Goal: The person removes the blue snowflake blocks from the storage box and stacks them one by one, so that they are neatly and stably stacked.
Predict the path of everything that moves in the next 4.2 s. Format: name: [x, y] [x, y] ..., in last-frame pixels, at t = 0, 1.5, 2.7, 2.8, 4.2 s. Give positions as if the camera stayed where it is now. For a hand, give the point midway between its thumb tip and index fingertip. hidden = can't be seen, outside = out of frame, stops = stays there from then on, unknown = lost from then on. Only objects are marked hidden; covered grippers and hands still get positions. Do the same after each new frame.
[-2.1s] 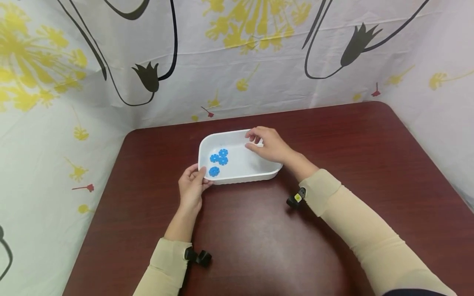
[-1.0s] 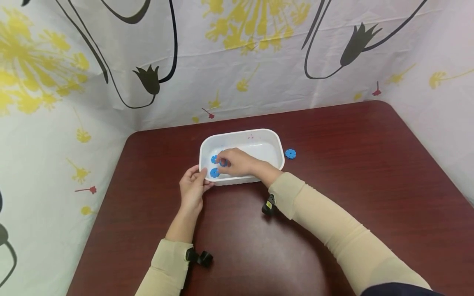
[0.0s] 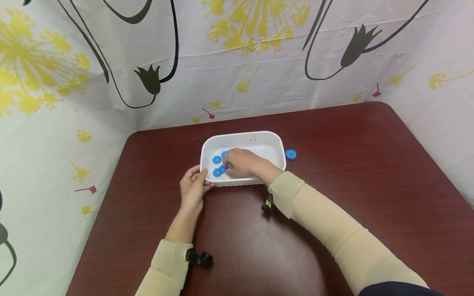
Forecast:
blue snowflake block: [221, 169] [232, 157] [255, 141] [257, 140] [291, 149]
right hand: [230, 170] [234, 159] [259, 142] [261, 141] [295, 150]

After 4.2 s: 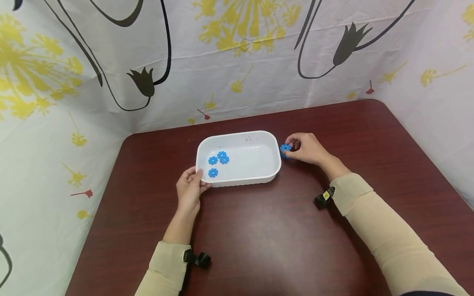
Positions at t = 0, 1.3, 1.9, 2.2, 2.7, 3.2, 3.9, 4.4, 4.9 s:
blue snowflake block: [213, 173] [213, 173] [213, 173] [213, 173] [213, 173] [213, 173] [215, 172] [240, 161] [241, 161]
right hand: [290, 149] [291, 144] [257, 134] [242, 143] [227, 155] [220, 166] [222, 175] [244, 164] [246, 161]

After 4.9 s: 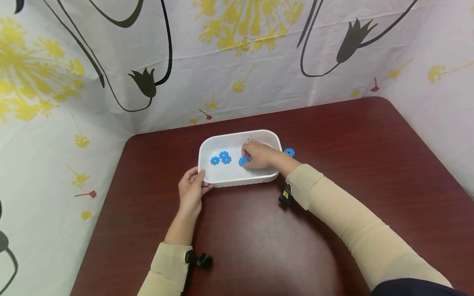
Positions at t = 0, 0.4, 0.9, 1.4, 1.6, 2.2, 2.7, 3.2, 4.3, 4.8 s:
blue snowflake block: [244, 161] [244, 158] [239, 155] [245, 146] [251, 142] [264, 138] [271, 137] [280, 139] [289, 152] [288, 152]
right hand: [249, 161] [247, 159] [243, 156] [249, 148] [254, 145] [267, 140] [275, 140] [283, 141] [294, 153] [290, 139]

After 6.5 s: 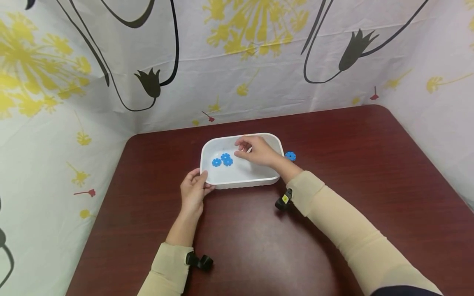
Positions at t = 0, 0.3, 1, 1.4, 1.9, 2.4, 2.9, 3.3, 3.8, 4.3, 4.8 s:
blue snowflake block: [227, 162] [227, 162] [227, 162] [229, 162] [235, 162] [237, 164] [238, 163] [237, 158] [241, 151] [250, 147] [263, 140]
right hand: [240, 150] [238, 151] [234, 162] [234, 168] [238, 162] [242, 164] [241, 164] [240, 160] [244, 152] [252, 148] [266, 142]

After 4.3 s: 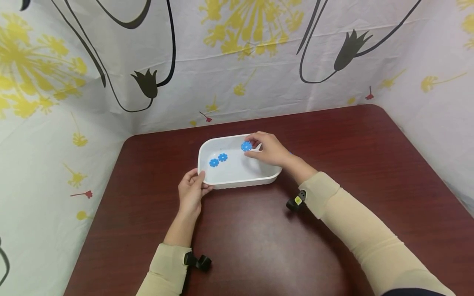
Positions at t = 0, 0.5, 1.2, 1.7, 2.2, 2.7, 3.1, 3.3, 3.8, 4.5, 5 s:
blue snowflake block: [247, 146] [260, 140] [273, 135] [283, 139] [287, 145] [288, 152] stops
right hand: [249, 148] [263, 141] [276, 137] [286, 141] [290, 146] [292, 154] [292, 156] [292, 154] [283, 137] [247, 141] [233, 151]

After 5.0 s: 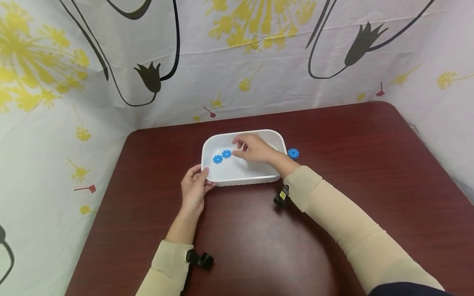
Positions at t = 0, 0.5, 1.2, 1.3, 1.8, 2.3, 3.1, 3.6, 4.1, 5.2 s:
blue snowflake block: [227, 154] [227, 154] [229, 155] [232, 156] [233, 156] [235, 158] [234, 155] [242, 150] [260, 140] [293, 138]
right hand: [237, 148] [235, 154] [235, 160] [237, 160] [235, 156] [239, 160] [237, 158] [245, 152] [263, 142] [296, 140]

